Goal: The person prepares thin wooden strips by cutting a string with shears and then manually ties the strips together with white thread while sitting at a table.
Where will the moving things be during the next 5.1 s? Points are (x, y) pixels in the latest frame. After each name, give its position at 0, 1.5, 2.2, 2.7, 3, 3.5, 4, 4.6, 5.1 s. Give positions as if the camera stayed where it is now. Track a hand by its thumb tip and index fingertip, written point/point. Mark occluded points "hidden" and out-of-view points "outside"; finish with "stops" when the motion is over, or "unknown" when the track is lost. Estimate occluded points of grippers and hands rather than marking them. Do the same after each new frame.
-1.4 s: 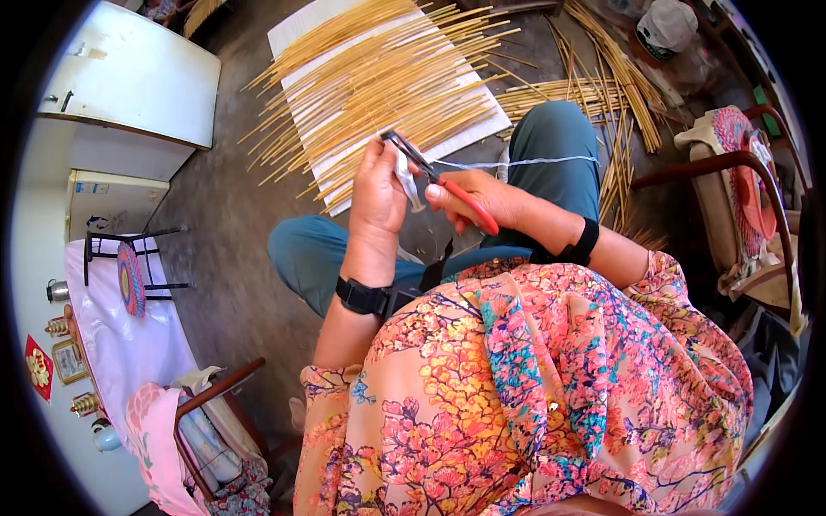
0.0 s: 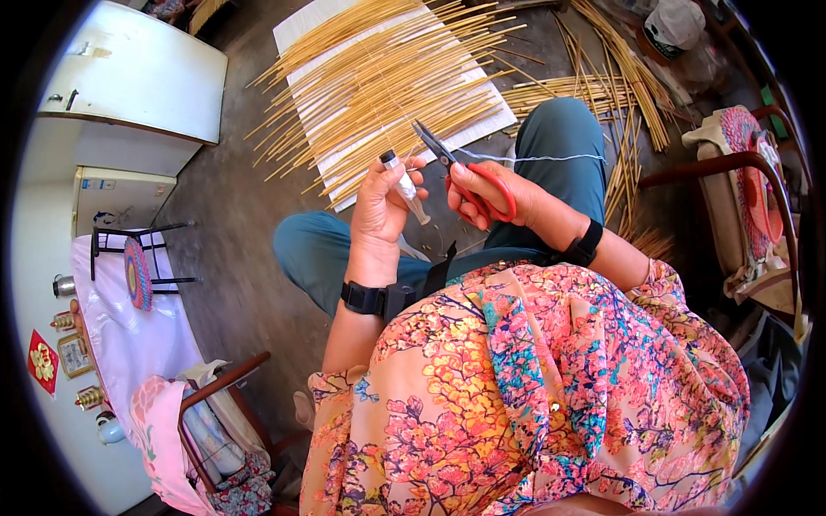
red-handled scissors: (465, 173) (474, 177) (459, 174) (470, 173) (485, 166) (680, 191) (764, 227) (765, 219) hidden
white thread spool with dark tip: (405, 186) (402, 165) (401, 162) (404, 155) (413, 143) (372, 148) (363, 165) (410, 144) (592, 141)
left hand: (395, 167)/(402, 158) (420, 146)/(426, 151) (405, 137)/(411, 133) (414, 137)/(418, 144) (430, 129)/(427, 134) (395, 142)/(384, 130) (371, 139)/(366, 140) (413, 120)/(421, 115) (589, 122)/(600, 122)
right hand: (451, 162)/(459, 208) (463, 163)/(464, 208) (439, 174)/(455, 205) (462, 156)/(458, 205) (482, 139)/(485, 195) (668, 189)/(676, 196) (763, 240)/(764, 244) (769, 222)/(769, 222) (714, 191)/(721, 181)

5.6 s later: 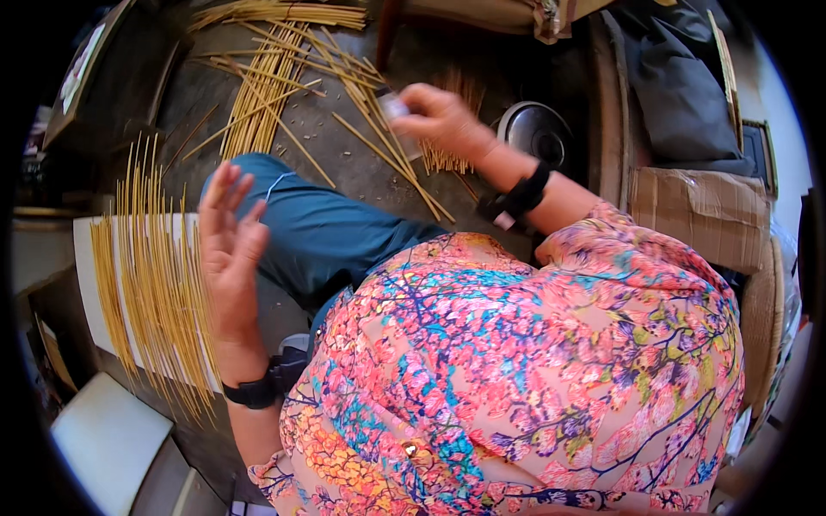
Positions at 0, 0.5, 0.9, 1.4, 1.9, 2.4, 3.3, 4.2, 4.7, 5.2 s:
length of white thread: (275, 184) (275, 184) (292, 188) (255, 231) (242, 294) (243, 318) (276, 236) (265, 266) (258, 284) (243, 306)
left hand: (256, 218)/(229, 165) (259, 276)/(279, 282) (256, 242)/(264, 243) (202, 298)/(201, 299) (195, 351)/(195, 345) (203, 355)/(203, 353) (256, 269)/(257, 268) (211, 261)/(197, 243) (191, 288)/(192, 282) (184, 325)/(183, 320)
right hand: (394, 123)/(399, 110) (540, 151)/(551, 144) (531, 134)/(544, 134) (344, 165)/(311, 145) (240, 464)/(245, 447) (208, 334)/(213, 332) (270, 146)/(252, 141) (223, 240)/(221, 231) (188, 254)/(182, 247) (197, 287)/(179, 272)

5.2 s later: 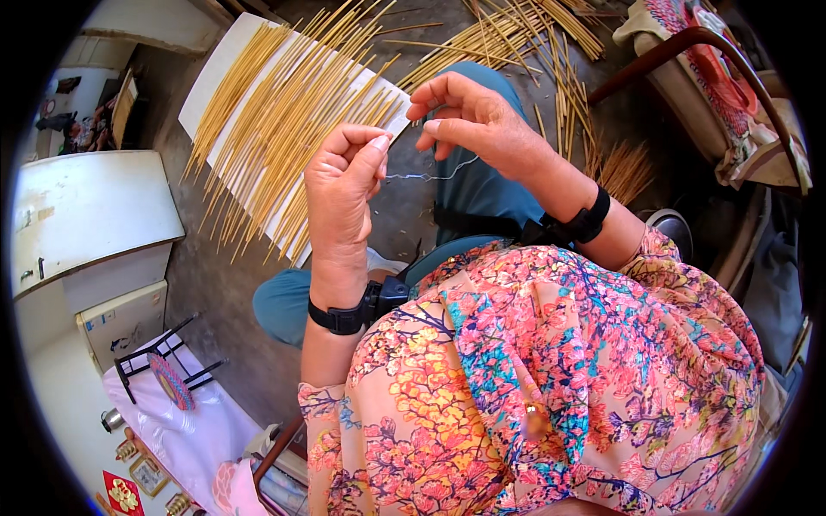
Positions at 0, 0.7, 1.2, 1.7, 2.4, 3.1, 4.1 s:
left hand: (383, 140)/(384, 136) (394, 149)/(394, 146) (361, 135)/(373, 132) (365, 129)/(380, 126) (360, 125)/(370, 122) (377, 136)/(387, 140) (380, 133)/(385, 132)
right hand: (429, 123)/(409, 100) (406, 124)/(407, 135) (401, 126)/(396, 128) (378, 149)/(376, 137) (389, 141)/(392, 135) (402, 124)/(401, 123) (395, 128)/(393, 123)

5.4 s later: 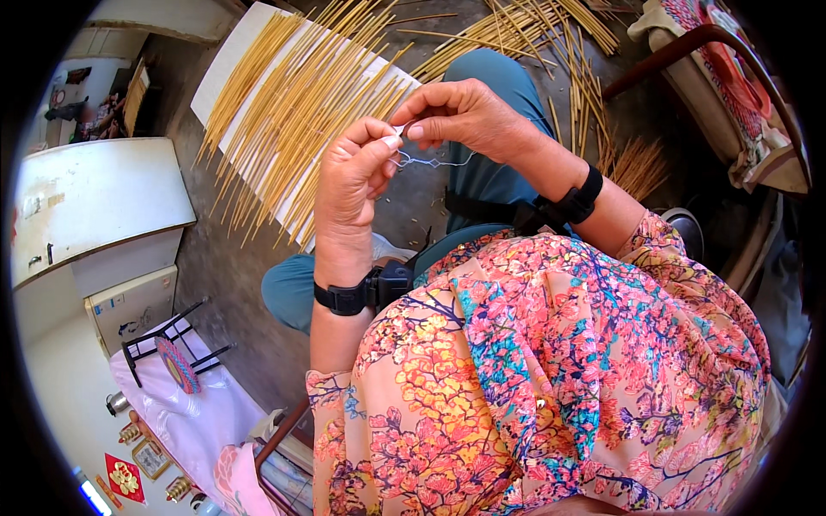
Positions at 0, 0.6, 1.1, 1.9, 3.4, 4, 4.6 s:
length of white thread: (432, 163) (428, 164) (419, 168) (437, 166) (356, 221) (336, 206) (319, 185)
left hand: (390, 139)/(392, 137) (389, 142)/(390, 142) (393, 150)/(393, 149) (380, 157)/(388, 166) (333, 213)/(334, 211) (235, 239)/(235, 237) (214, 289)/(213, 285)
right hand: (410, 130)/(396, 124) (411, 104)/(402, 135) (400, 128)/(415, 150) (420, 59)/(429, 78) (349, 230)/(312, 180) (456, 160)/(460, 164) (468, 70)/(469, 79)

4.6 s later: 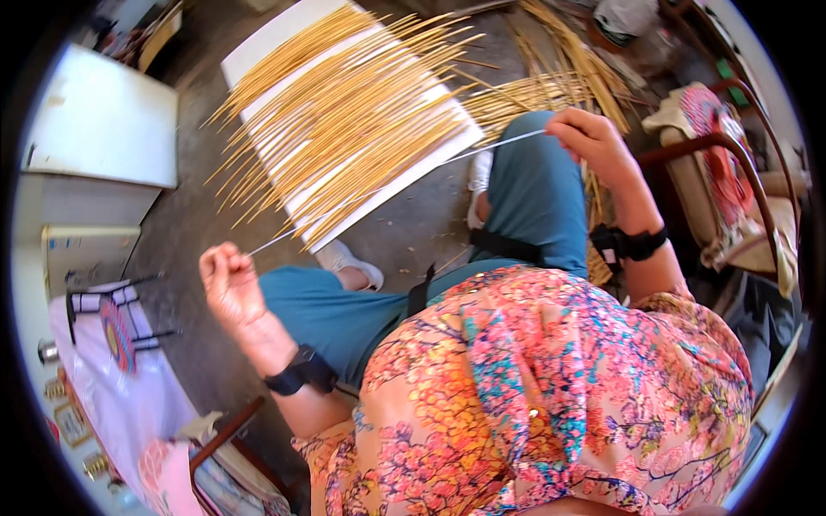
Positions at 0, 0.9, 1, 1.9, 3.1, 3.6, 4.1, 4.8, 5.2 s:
length of white thread: (403, 178) (437, 183) (440, 182) (340, 129) (340, 139) (334, 137) (330, 138) (331, 132) (333, 128)
left hand: (216, 256)/(216, 251) (261, 258)/(260, 254) (268, 249)/(266, 246) (337, 132)/(335, 134) (328, 132)/(328, 137) (314, 131)/(314, 136) (311, 135)/(312, 139) (317, 138)/(316, 144) (320, 141)/(319, 146)
right hand: (555, 128)/(551, 135) (605, 91)/(599, 97) (610, 90)/(605, 99) (342, 123)/(347, 130) (356, 142)/(360, 150) (351, 147)/(359, 145) (348, 146)/(354, 139) (347, 129)/(354, 119) (345, 119)/(353, 110)

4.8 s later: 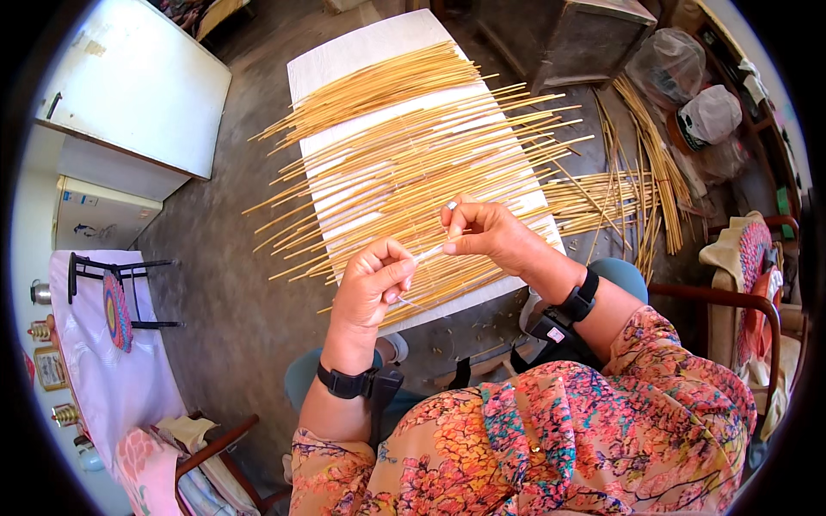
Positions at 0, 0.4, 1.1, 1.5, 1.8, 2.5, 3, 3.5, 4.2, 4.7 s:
length of white thread: (429, 254) (433, 253) (427, 252) (442, 273) (440, 284) (459, 305) (526, 286) (560, 291) (479, 256) (499, 246)
left hand: (411, 261)/(407, 265) (413, 264)/(410, 267) (399, 269)/(398, 271) (427, 304)/(421, 303) (419, 312)/(417, 310) (294, 248)/(305, 252) (379, 261)/(385, 264) (399, 270)/(400, 271) (388, 275)/(381, 261) (459, 280)/(434, 243)
right hand: (446, 253)/(458, 244) (451, 246)/(463, 238) (458, 230)/(458, 227) (469, 232)/(465, 230) (458, 267)/(451, 265) (580, 323)/(572, 334) (661, 277)/(658, 279) (737, 275)/(730, 273) (587, 194)/(583, 204) (550, 209)/(547, 219)

